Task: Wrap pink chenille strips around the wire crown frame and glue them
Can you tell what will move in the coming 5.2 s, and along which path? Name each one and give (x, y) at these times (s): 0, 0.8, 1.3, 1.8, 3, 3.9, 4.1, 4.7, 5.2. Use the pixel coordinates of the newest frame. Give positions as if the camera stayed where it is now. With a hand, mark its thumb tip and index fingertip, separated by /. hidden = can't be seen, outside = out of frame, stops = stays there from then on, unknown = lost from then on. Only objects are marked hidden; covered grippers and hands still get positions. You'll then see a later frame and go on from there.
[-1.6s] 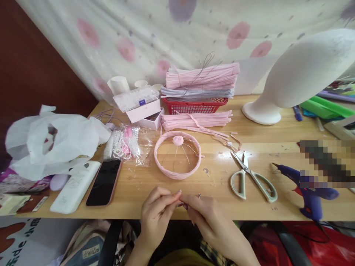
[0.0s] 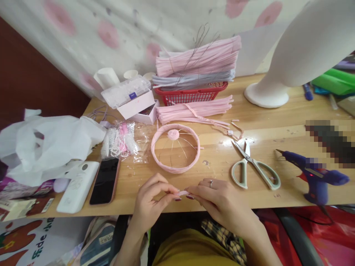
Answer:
pink wire crown frame: (176, 148) (203, 161) (192, 152) stops
pink chenille strip: (184, 194) (218, 191) (208, 176) (208, 180) (209, 187) (193, 180) stops
left hand: (180, 192)/(179, 194) (178, 177)/(181, 175) (177, 167)/(180, 167) (171, 166)/(175, 166) (168, 172)/(171, 164) (178, 168)/(179, 169) (179, 168)/(179, 169) (190, 186)/(192, 181) (178, 181)/(175, 188)
right hand: (192, 194)/(182, 195) (221, 191)/(223, 198) (214, 178)/(212, 181) (210, 178)/(206, 182) (190, 178)/(187, 182) (190, 178)/(187, 179) (193, 177)/(190, 178) (193, 177)/(197, 187) (193, 175)/(199, 187)

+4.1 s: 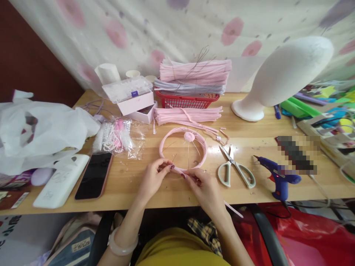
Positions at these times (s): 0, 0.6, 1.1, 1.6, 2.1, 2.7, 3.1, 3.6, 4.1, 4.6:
pink chenille strip: (186, 176) (187, 175) (186, 175) (189, 177) (191, 179) (197, 176) stops
left hand: (173, 165)/(173, 166) (182, 182)/(183, 178) (172, 176)/(168, 183) (137, 161)/(134, 154) (171, 167)/(173, 166) (178, 167)/(175, 169) (158, 165)/(158, 162) (132, 175)/(124, 169) (109, 168)/(87, 165) (110, 157)/(86, 160)
right hand: (185, 175)/(181, 176) (186, 173)/(188, 183) (186, 171)/(190, 184) (188, 179)/(187, 183) (191, 180)/(189, 185) (195, 175)/(189, 177) (195, 175)/(190, 177) (195, 175)/(191, 179) (196, 175)/(190, 176) (196, 174)/(191, 175)

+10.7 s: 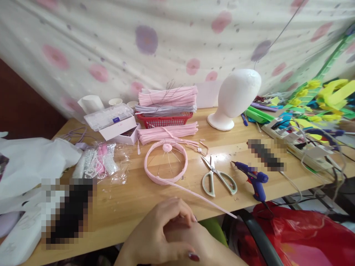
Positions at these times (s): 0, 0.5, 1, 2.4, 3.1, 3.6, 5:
pink chenille strip: (200, 197) (200, 197) (213, 206) (155, 240) (156, 225) (151, 230) (148, 228)
blue hot glue gun: (254, 177) (254, 177) (254, 177) (254, 177) (274, 184) (197, 199) (190, 200)
left hand: (201, 260)/(189, 229) (151, 182)/(151, 174) (158, 180)/(160, 182) (141, 187)/(141, 178) (150, 178)/(152, 170) (147, 185)/(153, 174) (148, 186)/(156, 174)

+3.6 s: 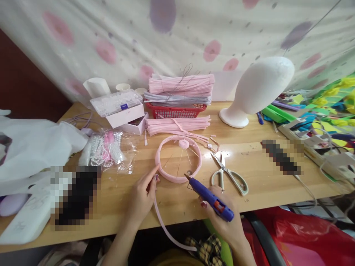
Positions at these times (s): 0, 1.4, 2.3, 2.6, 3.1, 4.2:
pink chenille strip: (165, 230) (161, 227) (161, 228) (163, 221) (184, 206) (192, 180)
blue hot glue gun: (210, 198) (201, 198) (226, 196) (265, 173) stops
left hand: (155, 178)/(160, 167) (156, 179)/(165, 167) (156, 179)/(163, 168) (151, 178)/(150, 168) (172, 194)/(168, 196) (170, 182)/(173, 175)
right hand: (201, 198)/(204, 207) (192, 198)/(202, 206) (217, 192)/(215, 192) (248, 169)/(253, 177) (199, 216)/(198, 193) (190, 181)/(190, 188)

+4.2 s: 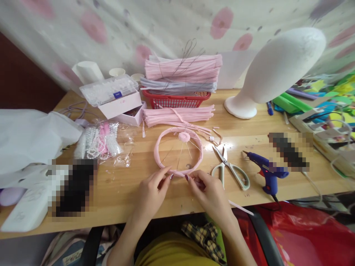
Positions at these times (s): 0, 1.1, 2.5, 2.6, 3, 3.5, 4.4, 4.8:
pink wire crown frame: (179, 151) (178, 152) (184, 149) stops
pink chenille strip: (190, 177) (190, 180) (226, 187) (227, 187) (226, 182) (226, 180) (233, 180) (237, 186)
left hand: (167, 176)/(171, 169) (170, 176)/(173, 174) (174, 175)/(176, 176) (175, 175)/(177, 176) (176, 175)/(178, 173) (177, 173)/(178, 171) (176, 172)/(178, 172) (162, 165)/(163, 163)
right hand: (189, 176)/(188, 182) (185, 178)/(182, 180) (190, 174)/(185, 178) (190, 174)/(186, 178) (192, 170)/(185, 174) (191, 170)/(185, 173) (194, 170)/(191, 173) (197, 170)/(197, 175)

